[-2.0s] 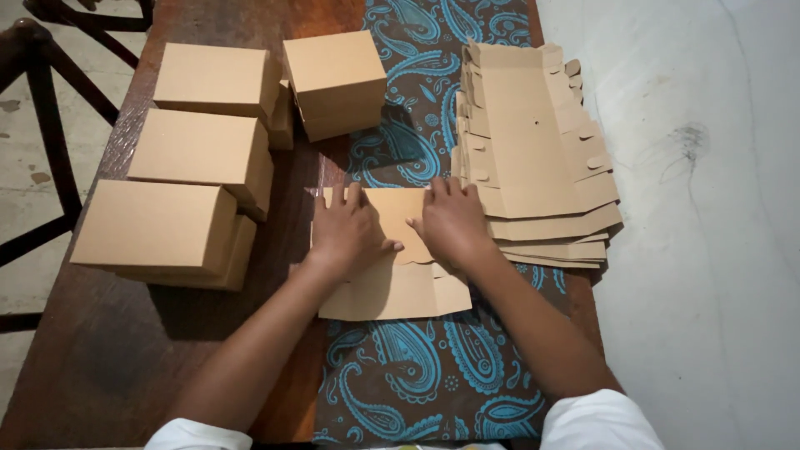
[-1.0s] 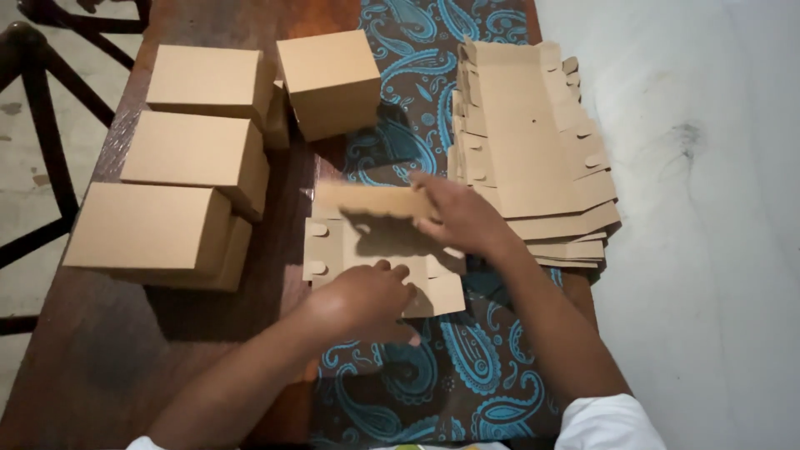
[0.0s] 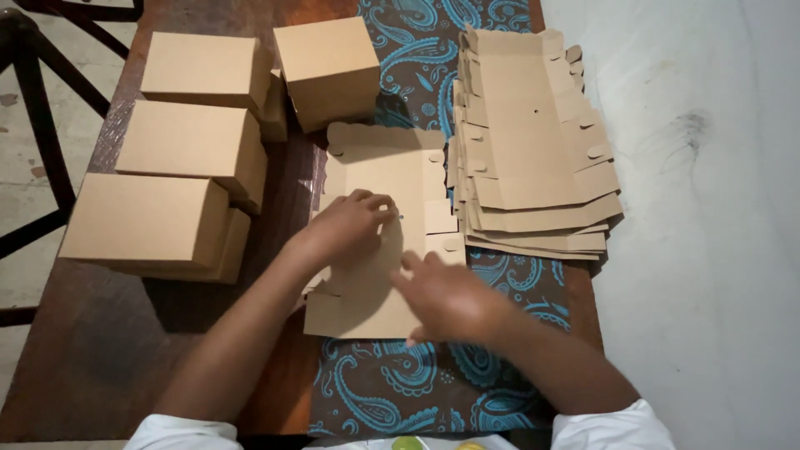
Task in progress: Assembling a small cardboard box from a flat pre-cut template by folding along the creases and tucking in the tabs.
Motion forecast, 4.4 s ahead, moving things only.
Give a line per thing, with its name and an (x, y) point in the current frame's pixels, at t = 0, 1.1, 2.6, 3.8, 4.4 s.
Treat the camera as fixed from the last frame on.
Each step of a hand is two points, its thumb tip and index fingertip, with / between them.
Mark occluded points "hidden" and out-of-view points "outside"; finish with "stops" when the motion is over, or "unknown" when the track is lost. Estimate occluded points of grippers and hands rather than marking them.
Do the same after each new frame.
brown cardboard box template: (385, 230) (378, 189) (382, 183) (384, 193) (389, 182)
left hand: (372, 239)/(388, 220) (295, 132)/(357, 174) (374, 207)/(381, 157) (389, 201)/(387, 153) (395, 199)/(391, 164)
right hand: (414, 347)/(399, 289) (415, 215)/(413, 187) (418, 236)/(396, 206) (436, 163)/(431, 151) (439, 170)/(431, 159)

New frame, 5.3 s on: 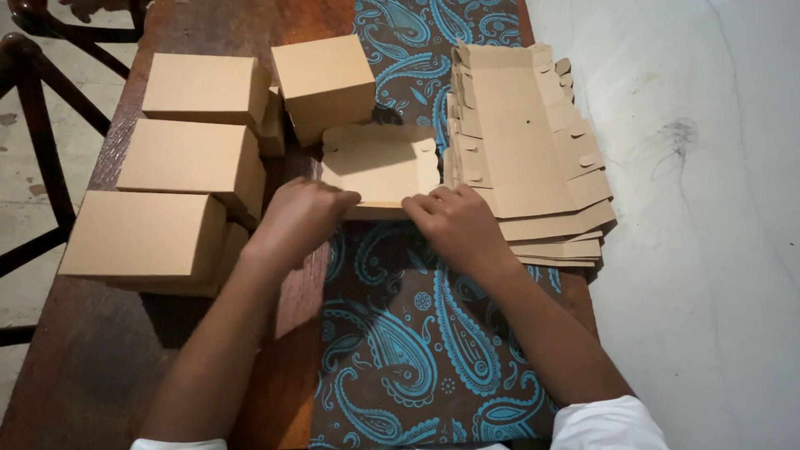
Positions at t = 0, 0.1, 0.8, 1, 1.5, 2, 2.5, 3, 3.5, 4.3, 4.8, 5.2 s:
brown cardboard box template: (380, 181) (384, 178) (387, 185) (386, 184) (386, 199) (385, 200) (386, 197) (386, 199) (385, 204) (391, 252) (390, 255) (389, 260)
left hand: (336, 210)/(347, 207) (345, 210)/(357, 211) (378, 243)/(380, 239) (377, 242)/(380, 240) (380, 280)/(386, 237) (388, 242)/(382, 238) (389, 237)/(382, 234) (389, 239)/(381, 236) (385, 251)/(386, 249) (419, 252)/(414, 216) (429, 238)/(425, 198) (426, 241)/(436, 207)
right hand: (421, 211)/(410, 205) (419, 213)/(413, 208) (404, 234)/(408, 236) (440, 234)/(440, 238) (407, 281)/(387, 215) (410, 278)/(402, 245) (407, 275)/(397, 242) (409, 278)/(400, 245) (425, 276)/(416, 259) (443, 192)/(444, 170) (436, 180)/(426, 148) (442, 169)/(438, 151)

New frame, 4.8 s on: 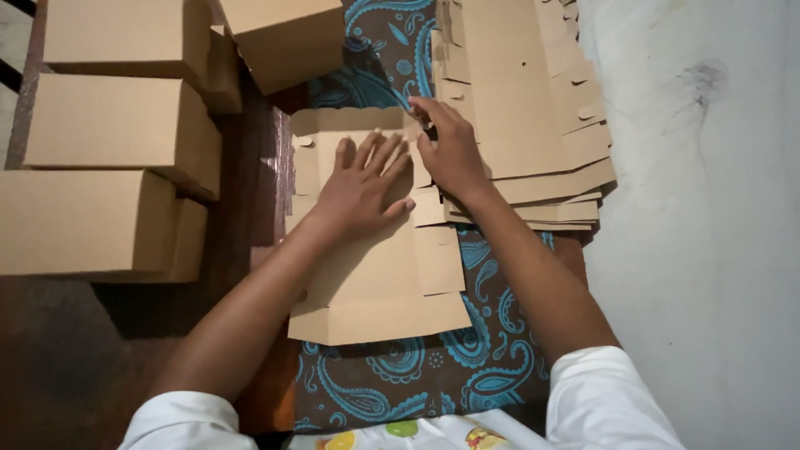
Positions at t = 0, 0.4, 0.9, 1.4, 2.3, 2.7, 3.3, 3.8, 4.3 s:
brown cardboard box template: (370, 225) (369, 230) (371, 229) (362, 206) (367, 202) stops
left hand: (413, 206)/(407, 159) (409, 208)/(420, 169) (414, 224)/(427, 178) (406, 194)/(411, 152) (405, 190)/(411, 148) (399, 181)/(403, 117) (398, 173)/(409, 115) (398, 173)/(406, 115) (399, 181)/(406, 125)
right hand: (420, 137)/(407, 99) (426, 124)/(421, 103) (421, 125)/(418, 98) (411, 145)/(408, 88) (416, 122)/(402, 87) (413, 124)/(396, 113) (424, 123)/(410, 90) (403, 107)/(402, 87) (399, 116)/(400, 97)

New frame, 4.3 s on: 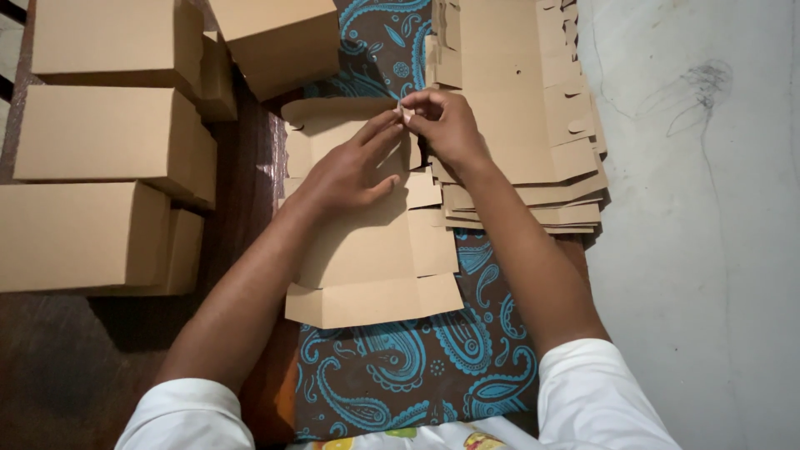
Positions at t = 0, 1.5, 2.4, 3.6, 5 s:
left hand: (397, 188)/(404, 130) (308, 131)/(296, 118) (324, 132)/(310, 121) (307, 112)/(301, 101) (306, 113)/(305, 109)
right hand: (397, 121)/(397, 101) (388, 126)/(376, 114) (343, 163)/(323, 123) (340, 164)/(317, 132) (334, 177)/(311, 128)

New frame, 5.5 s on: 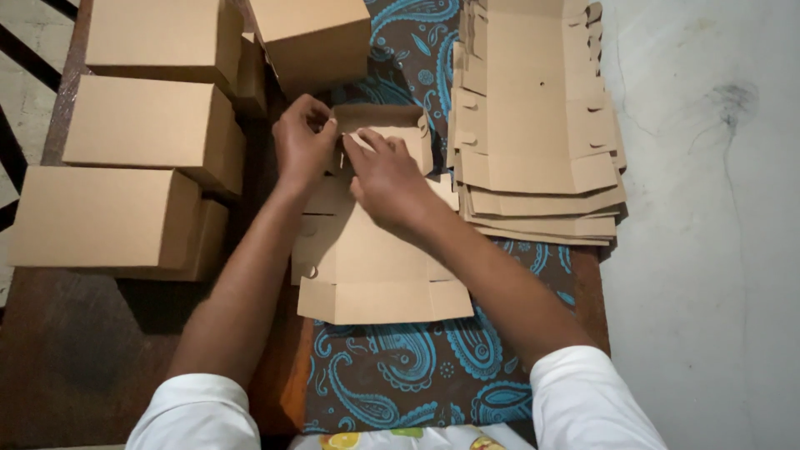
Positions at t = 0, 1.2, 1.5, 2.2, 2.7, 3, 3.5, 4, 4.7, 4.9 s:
left hand: (331, 122)/(326, 114) (423, 250)/(437, 207) (421, 243)/(437, 199) (430, 249)/(439, 204) (430, 251)/(439, 206) (433, 249)/(440, 208) (437, 256)/(440, 226) (436, 260)/(440, 226) stops
right hand: (364, 180)/(348, 141) (434, 230)/(437, 218) (478, 239)/(483, 232) (448, 221)/(449, 210) (445, 213)/(451, 199) (440, 212)/(453, 191) (443, 210)/(459, 194) (444, 214)/(457, 198) (452, 210)/(454, 195) (442, 211)/(446, 213)

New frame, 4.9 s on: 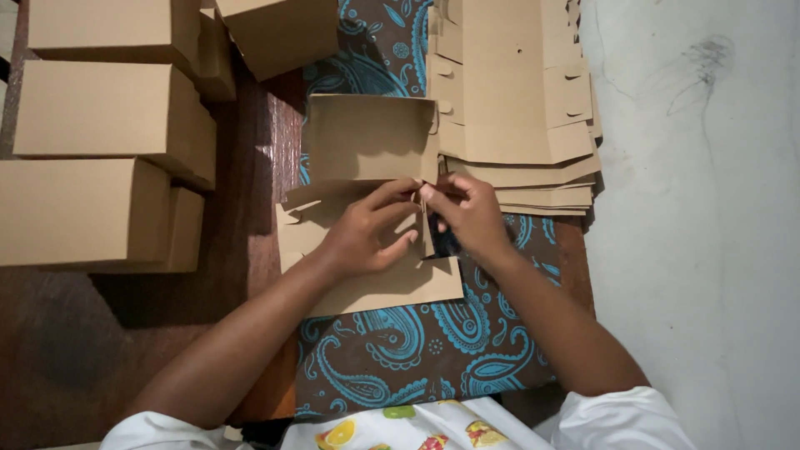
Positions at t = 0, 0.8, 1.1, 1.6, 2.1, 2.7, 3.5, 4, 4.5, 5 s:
brown cardboard box template: (369, 202) (382, 181) (389, 194) (382, 185) stops
left hand: (416, 236)/(420, 211) (316, 189)/(310, 182) (322, 186)/(324, 183) (338, 201)/(340, 197) (313, 202)/(301, 184) (314, 189)/(308, 180) (324, 195)/(310, 178) (319, 195)/(302, 180) (324, 189)/(322, 183) (318, 187)/(325, 179)
right hand: (422, 190)/(426, 191) (436, 178)/(441, 176) (365, 233)/(350, 213) (345, 215)/(342, 182) (349, 222)/(338, 193) (342, 230)/(331, 198) (349, 227)/(334, 198) (346, 232)/(327, 200) (354, 227)/(338, 199) (346, 229)/(334, 187)

